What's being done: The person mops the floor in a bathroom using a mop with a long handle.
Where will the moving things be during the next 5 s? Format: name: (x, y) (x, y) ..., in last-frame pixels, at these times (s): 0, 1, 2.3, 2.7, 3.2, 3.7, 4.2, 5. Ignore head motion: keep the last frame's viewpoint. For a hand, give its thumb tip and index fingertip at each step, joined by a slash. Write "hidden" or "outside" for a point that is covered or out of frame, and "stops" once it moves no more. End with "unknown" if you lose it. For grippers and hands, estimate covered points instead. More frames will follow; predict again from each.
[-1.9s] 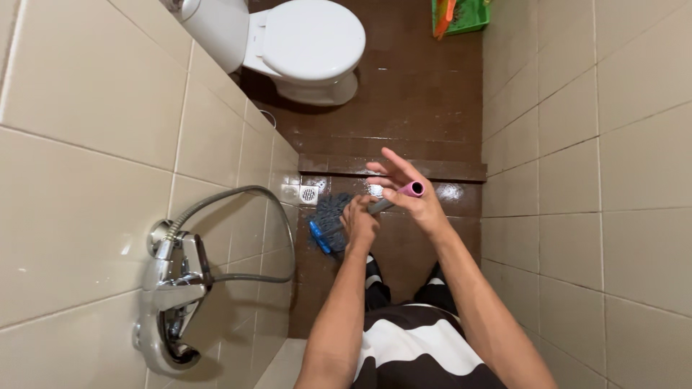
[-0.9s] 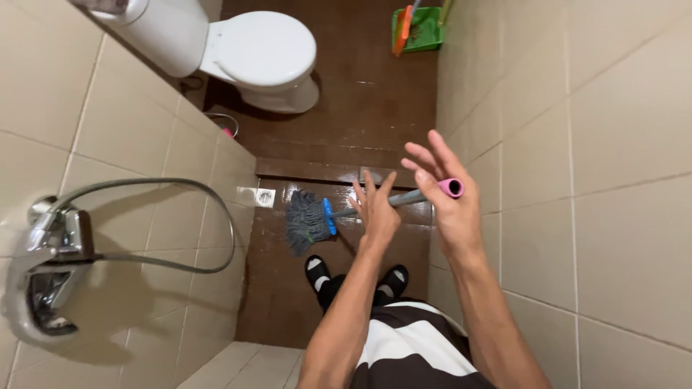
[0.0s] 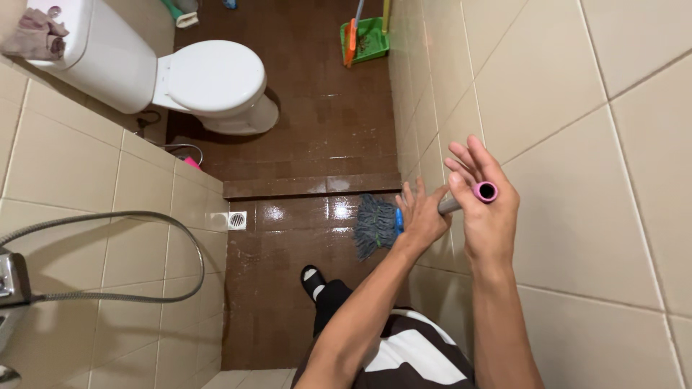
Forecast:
grey string mop with blue clamp and pink-tipped handle: (416, 214) (401, 207) (237, 196) (210, 202) (218, 213) (241, 211) (305, 200) (426, 211)
left hand: (446, 214)/(449, 184) (423, 207)/(430, 184) (270, 202)/(274, 184) (245, 212)/(248, 195) (254, 221)/(252, 195) (279, 202)/(278, 191) (344, 191)/(346, 183) (446, 219)/(454, 198)
right hand: (454, 176)/(472, 138) (432, 159)/(448, 124) (232, 152)/(243, 123) (204, 165)/(210, 138) (226, 179)/(248, 148) (266, 172)/(282, 139) (345, 170)/(363, 128) (471, 192)/(508, 147)

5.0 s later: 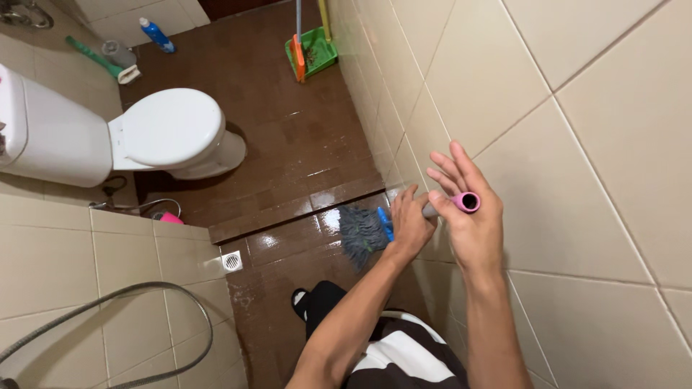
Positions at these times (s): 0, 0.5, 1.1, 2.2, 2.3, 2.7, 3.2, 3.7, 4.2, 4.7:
grey string mop with blue clamp and pink-tipped handle: (404, 217) (378, 220) (283, 230) (194, 246) (193, 245) (200, 240) (232, 221) (288, 203) (349, 198) (358, 203)
left hand: (429, 217)/(432, 195) (410, 220)/(416, 203) (317, 241)/(320, 216) (242, 250)/(235, 231) (242, 249)/(234, 232) (246, 242)/(237, 226) (279, 216)/(273, 202) (334, 205)/(330, 187) (394, 194)/(387, 182) (399, 201)/(395, 181)
right hand: (434, 196)/(457, 146) (414, 192)/(427, 155) (283, 207)/(288, 176) (171, 216)/(175, 189) (170, 216)/(174, 189) (183, 206)/(187, 184) (237, 179)/(241, 146) (298, 169)/(304, 127) (350, 174)/(359, 125) (352, 184)/(354, 150)

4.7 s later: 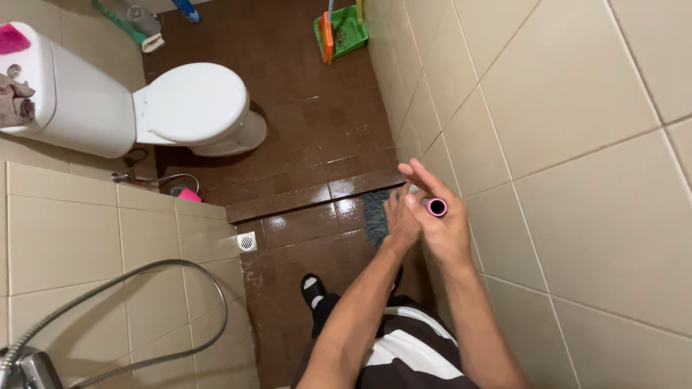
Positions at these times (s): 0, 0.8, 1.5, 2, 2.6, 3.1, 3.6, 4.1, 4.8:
grey string mop with blue clamp and pink-tipped handle: (400, 212) (329, 215) (240, 230) (217, 248) (255, 243) (337, 234) (421, 237) (437, 245) (398, 246)
left hand: (436, 209)/(432, 187) (355, 219)/(361, 194) (277, 235)/(281, 218) (255, 252)/(255, 233) (298, 240)/(299, 221) (379, 232)/(378, 213) (454, 234)/(450, 217) (463, 245)/(457, 230) (421, 254)/(431, 241)
right hand: (407, 198)/(411, 162) (335, 191)/(346, 164) (242, 204)/(247, 175) (211, 225)/(215, 196) (278, 205)/(287, 167) (375, 215)/(387, 169) (455, 234)/(470, 188) (467, 249)/(471, 218) (443, 252)/(452, 215)

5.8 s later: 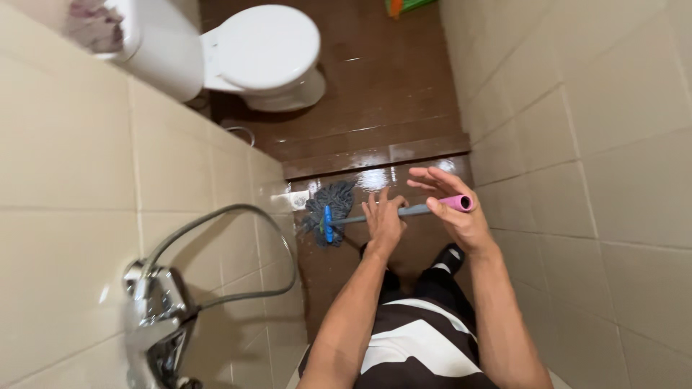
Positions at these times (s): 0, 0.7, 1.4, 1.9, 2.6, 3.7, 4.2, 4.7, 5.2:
grey string mop with blue clamp and pink-tipped handle: (376, 216) (367, 227) (480, 223) (614, 245) (611, 259) (444, 251) (362, 250) (356, 254) (380, 253)
left hand: (400, 225)/(405, 206) (386, 230)/(388, 213) (485, 223)/(494, 204) (602, 241)/(614, 225) (603, 258)/(604, 246) (456, 262)/(460, 244) (382, 252)/(383, 234) (374, 246)/(375, 235) (395, 244)/(395, 226)
right hand: (430, 204)/(430, 169) (412, 213)/(406, 183) (597, 227)/(606, 172) outside outside (530, 273)/(543, 236) (412, 250)/(404, 210) (393, 249)/(384, 213) (434, 238)/(434, 185)

